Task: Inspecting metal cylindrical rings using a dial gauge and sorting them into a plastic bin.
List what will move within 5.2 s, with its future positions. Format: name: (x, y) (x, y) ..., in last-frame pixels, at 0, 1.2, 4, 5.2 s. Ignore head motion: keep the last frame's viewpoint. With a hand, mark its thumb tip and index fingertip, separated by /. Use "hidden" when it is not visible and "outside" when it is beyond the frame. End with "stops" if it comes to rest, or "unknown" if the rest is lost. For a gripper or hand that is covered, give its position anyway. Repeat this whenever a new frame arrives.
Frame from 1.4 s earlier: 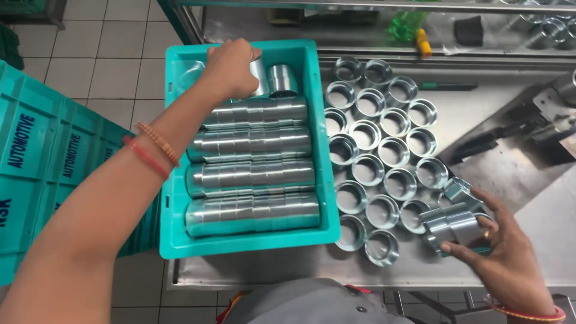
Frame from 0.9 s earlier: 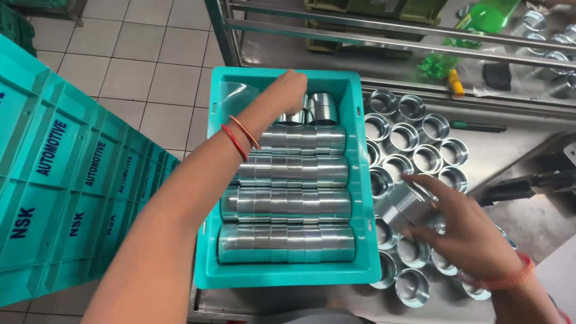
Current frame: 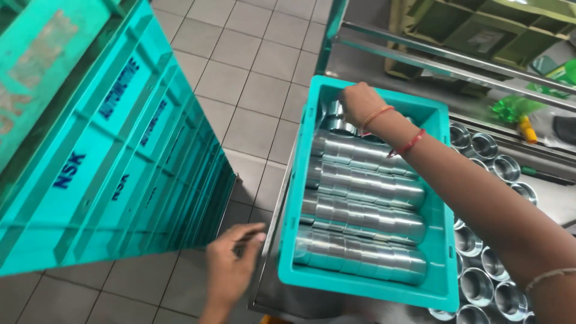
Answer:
teal plastic bin with clear liner: hidden outside outside (402, 159)
left hand: (260, 232)/(260, 222) outside outside (385, 304)/(383, 281)
right hand: (344, 118)/(335, 104) (362, 262)/(380, 245) outside (552, 278)/(545, 251)

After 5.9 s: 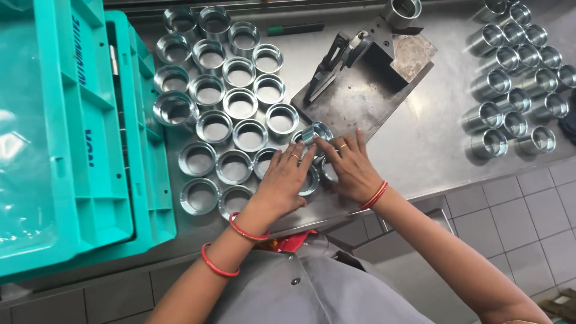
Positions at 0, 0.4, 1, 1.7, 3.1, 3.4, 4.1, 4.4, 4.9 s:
stack of steel rings: (304, 178) (308, 180) (313, 155) (313, 151) (111, 204) (131, 200) (102, 205) stops
stack of steel rings: hidden hidden (377, 193) (358, 194) hidden (332, 135) (202, 110) (12, 169) (45, 226)
left hand: (305, 203)/(311, 149) (304, 195)/(309, 177) (319, 184)/(320, 176) (330, 172)/(335, 140) (96, 187)/(91, 164) (99, 175)/(103, 166) (13, 182)/(20, 174) outside outside
right hand: (332, 180)/(315, 136) (327, 167)/(312, 134) (373, 208)/(363, 172) (356, 209)/(357, 169) unknown

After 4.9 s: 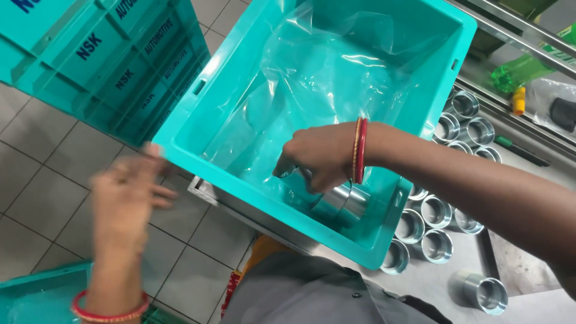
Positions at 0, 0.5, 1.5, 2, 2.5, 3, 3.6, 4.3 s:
teal plastic bin with clear liner: (315, 121) (312, 108) (314, 87) (309, 84) (321, 80) (350, 94) stops
stack of steel rings: (308, 180) (296, 175) (315, 167) stops
stack of steel rings: hidden hidden hidden hidden hidden hidden (415, 259) (426, 225)
stack of steel rings: hidden hidden hidden hidden hidden hidden (516, 266) (501, 270)
left hand: (148, 151)/(153, 160) (239, 104)/(227, 56) (220, 110)/(218, 66) (219, 92)/(212, 33) (232, 91)/(232, 39) (224, 206)/(237, 180) (411, 285)/(450, 264) (433, 248)/(480, 226)
right hand: (318, 182)/(276, 177) (309, 213)/(267, 186) (343, 175)/(342, 118) (397, 157)/(403, 137) (377, 169)/(387, 150) (500, 276)/(517, 260) (478, 273)/(497, 246) (466, 286)/(474, 242)

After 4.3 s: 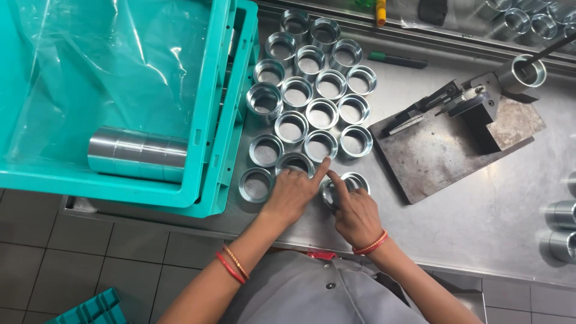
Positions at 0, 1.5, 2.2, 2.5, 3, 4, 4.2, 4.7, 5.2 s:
stack of steel rings: (293, 171) (100, 145) stops
stack of steel rings: (343, 189) (330, 101) (33, 151) (2, 152) (40, 138) stops
stack of steel rings: hidden hidden hidden hidden hidden (281, 151) (286, 149) (300, 168) (231, 115)
stack of steel rings: hidden hidden hidden hidden hidden (340, 144) (343, 141) (353, 157) (358, 171)
left hand: (301, 190)/(326, 155) (45, 107)/(49, 122) outside outside (121, 181)/(121, 172) (295, 175)/(303, 142) (298, 171)/(306, 137) (313, 173)/(311, 144) (243, 141)/(244, 69)
right hand: (343, 212)/(332, 170) (326, 133)/(319, 92) (52, 152)/(40, 157) (33, 162)/(5, 163) (352, 137)/(353, 123) (342, 160)/(342, 131) (332, 162)/(328, 125) (345, 174)/(336, 141) (343, 191)/(345, 152)

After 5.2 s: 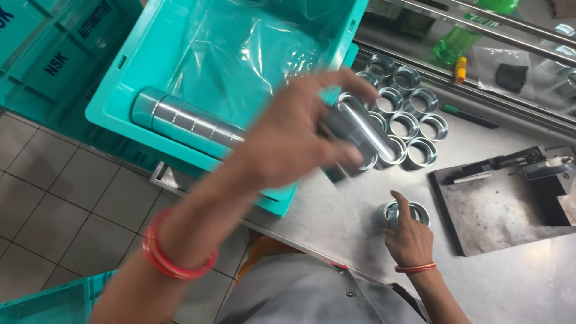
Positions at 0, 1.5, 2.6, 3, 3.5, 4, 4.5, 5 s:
stack of steel rings: (356, 137) (283, 136) stops
stack of steel rings: (403, 216) (252, 122) stops
stack of steel rings: hidden hidden (404, 173) (432, 152) (428, 161) (221, 76) (199, 109) (207, 110)
stack of steel rings: hidden hidden (350, 127) (350, 131) (346, 181) (339, 189) (333, 192) (346, 189)
single steel ring: hidden hidden (370, 158) (371, 160) (378, 199) (372, 200) (362, 205) (362, 205)
left hand: (355, 161)/(371, 103) (193, 111)/(186, 94) (368, 169)/(375, 144) (362, 151)/(367, 124) (362, 198)/(369, 172) (355, 205)/(364, 185) (355, 208)/(359, 186) (346, 200)/(363, 172)
right hand: (386, 231)/(397, 194) (255, 124)/(242, 124) (397, 182)/(406, 160) (421, 162)/(433, 134) (417, 173)/(433, 130) (239, 99)/(189, 51) (211, 116)/(180, 108) (374, 141)/(370, 126)

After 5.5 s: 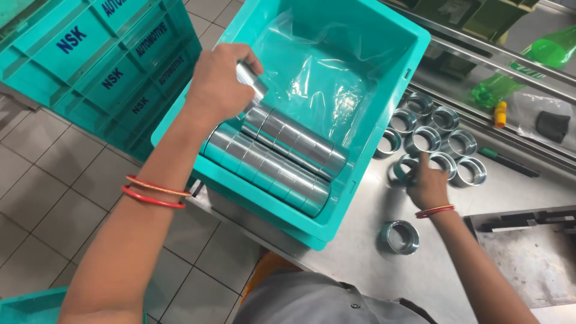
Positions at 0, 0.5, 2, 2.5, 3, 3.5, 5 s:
stack of steel rings: (249, 85) (248, 98) (236, 106) stops
stack of steel rings: (407, 171) (400, 141) (339, 132) (354, 127) stops
stack of steel rings: hidden hidden (439, 168) (439, 168) (448, 172) (439, 179) (328, 107)
left hand: (247, 89)/(255, 72) (253, 93)/(254, 70) (277, 172)/(275, 151) (288, 164)/(278, 147) (291, 164)/(280, 152) (288, 160)/(280, 153) (291, 160)/(283, 156)
right hand: (410, 182)/(416, 157) (399, 154)/(404, 132) (347, 130)/(322, 135) (473, 150)/(481, 139) (449, 179)/(467, 153) (440, 188)/(454, 153) (411, 136)/(432, 113)

